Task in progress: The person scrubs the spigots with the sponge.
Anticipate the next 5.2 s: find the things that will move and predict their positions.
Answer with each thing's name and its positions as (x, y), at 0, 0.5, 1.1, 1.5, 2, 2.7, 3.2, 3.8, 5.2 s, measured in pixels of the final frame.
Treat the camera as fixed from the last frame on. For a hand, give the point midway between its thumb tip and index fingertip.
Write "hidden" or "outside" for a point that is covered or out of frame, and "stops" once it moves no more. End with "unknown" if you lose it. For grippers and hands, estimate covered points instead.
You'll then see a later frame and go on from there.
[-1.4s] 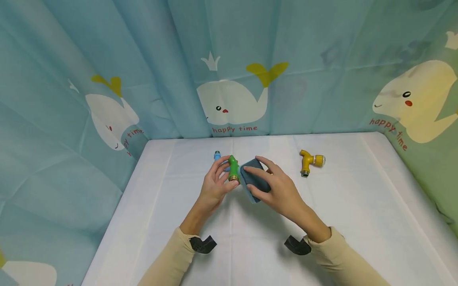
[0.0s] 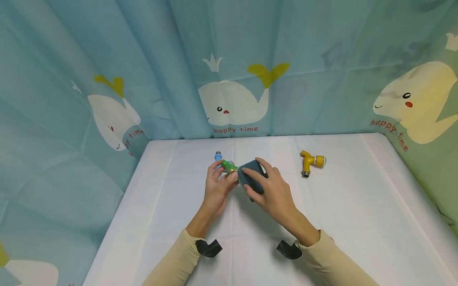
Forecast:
green spigot: (229, 167) (235, 172) (238, 175) (237, 174) (235, 175) (240, 182) (239, 180) (240, 182) (240, 184)
blue sponge: (252, 176) (269, 170) (273, 177) (275, 178) (268, 180) (266, 182) (255, 187) (258, 187) (256, 178)
left hand: (230, 167) (229, 163) (239, 176) (239, 176) (232, 172) (237, 176) (239, 180) stops
right hand: (245, 178) (264, 170) (269, 174) (270, 175) (263, 178) (260, 181) (252, 186) stops

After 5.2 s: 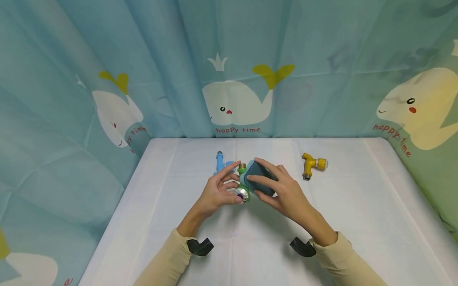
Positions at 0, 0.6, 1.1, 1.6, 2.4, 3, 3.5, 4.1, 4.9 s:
green spigot: (242, 184) (243, 188) (242, 187) (242, 181) (246, 194) (246, 183) (244, 177) (240, 182) (238, 178)
blue sponge: (258, 179) (259, 175) (260, 178) (261, 178) (267, 177) (264, 197) (264, 186) (259, 186) (263, 177)
left hand: (241, 180) (244, 184) (245, 184) (243, 178) (250, 195) (253, 186) (243, 170) (247, 184) (245, 181)
right hand: (253, 184) (255, 176) (253, 186) (255, 188) (262, 176) (259, 190) (260, 182) (254, 185) (254, 178)

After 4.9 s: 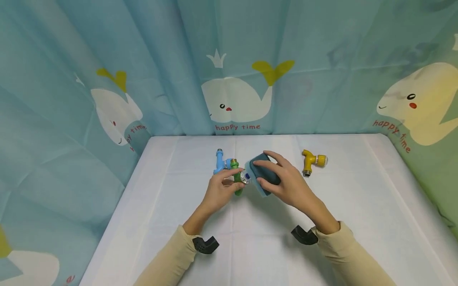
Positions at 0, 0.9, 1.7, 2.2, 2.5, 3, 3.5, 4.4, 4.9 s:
green spigot: (238, 176) (245, 166) (251, 166) (252, 159) (261, 153) (278, 153) (274, 152) stops
blue spigot: (221, 163) (221, 163) (221, 163) (221, 163) (221, 163) (221, 163) (221, 163) (223, 157) (243, 162)
blue sponge: (263, 174) (259, 175) (262, 179) (291, 183) (314, 186) (323, 190) (321, 190) (315, 194) (287, 183)
left hand: (244, 178) (237, 167) (238, 168) (251, 157) (266, 154) (281, 156) (265, 147) (228, 156) (238, 162)
right hand: (254, 175) (253, 175) (258, 175) (289, 178) (313, 181) (322, 185) (320, 186) (313, 190) (287, 179)

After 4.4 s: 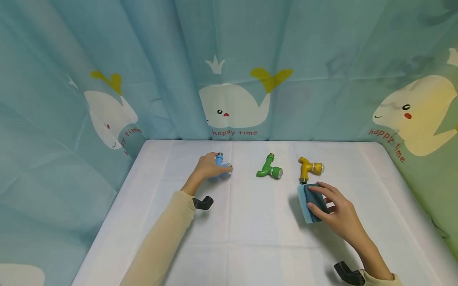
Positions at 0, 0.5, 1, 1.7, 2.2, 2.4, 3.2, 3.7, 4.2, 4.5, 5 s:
blue spigot: (220, 164) (241, 173) (246, 179) (243, 175) (246, 186) (247, 187) (250, 199) (248, 198) (249, 198) (249, 186) (252, 187)
blue sponge: (312, 203) (284, 192) (262, 186) (260, 186) (258, 183) (265, 184) (259, 179) (264, 178) (267, 176) (259, 187) (257, 194)
left hand: (225, 162) (235, 169) (241, 176) (234, 172) (238, 179) (237, 181) (243, 189) (244, 194) (245, 195) (243, 186) (248, 185)
right hand: (310, 198) (285, 187) (259, 183) (256, 183) (255, 185) (256, 187) (256, 177) (259, 175) (261, 176) (259, 183) (256, 187)

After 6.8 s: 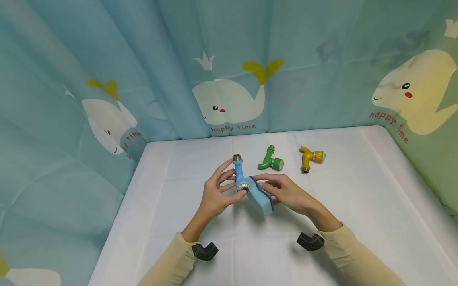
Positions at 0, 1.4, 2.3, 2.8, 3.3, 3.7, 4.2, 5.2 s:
blue spigot: (240, 176) (241, 182) (241, 184) (240, 182) (234, 172) (229, 166) (228, 165) (227, 163)
blue sponge: (259, 195) (259, 194) (258, 194) (258, 191) (252, 183) stops
left hand: (240, 177) (243, 185) (242, 185) (240, 183) (229, 171) (221, 164) (220, 161) (216, 161)
right hand: (257, 182) (252, 188) (252, 187) (250, 181) (248, 177) (248, 177) (251, 171) (256, 169)

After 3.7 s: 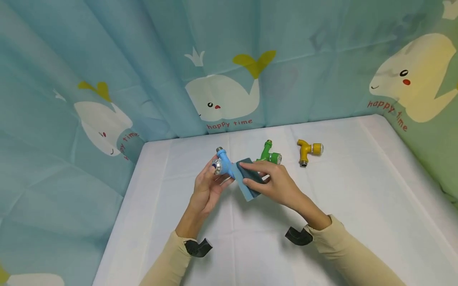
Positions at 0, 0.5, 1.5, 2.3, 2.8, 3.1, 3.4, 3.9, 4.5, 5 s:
blue spigot: (225, 164) (224, 162) (222, 161) (224, 158) (226, 168) (225, 168) (225, 174) (225, 176) (226, 175) (233, 185)
blue sponge: (248, 179) (247, 174) (249, 177) (240, 173) (244, 176) (243, 176) (246, 175) (248, 176) (246, 184) (257, 184)
left hand: (217, 162) (216, 159) (211, 159) (223, 163) (231, 172) (233, 177) (233, 180) (227, 171) (231, 176) (234, 180)
right hand: (244, 174) (247, 168) (252, 165) (240, 169) (242, 173) (239, 177) (240, 174) (241, 175) (241, 183) (246, 183)

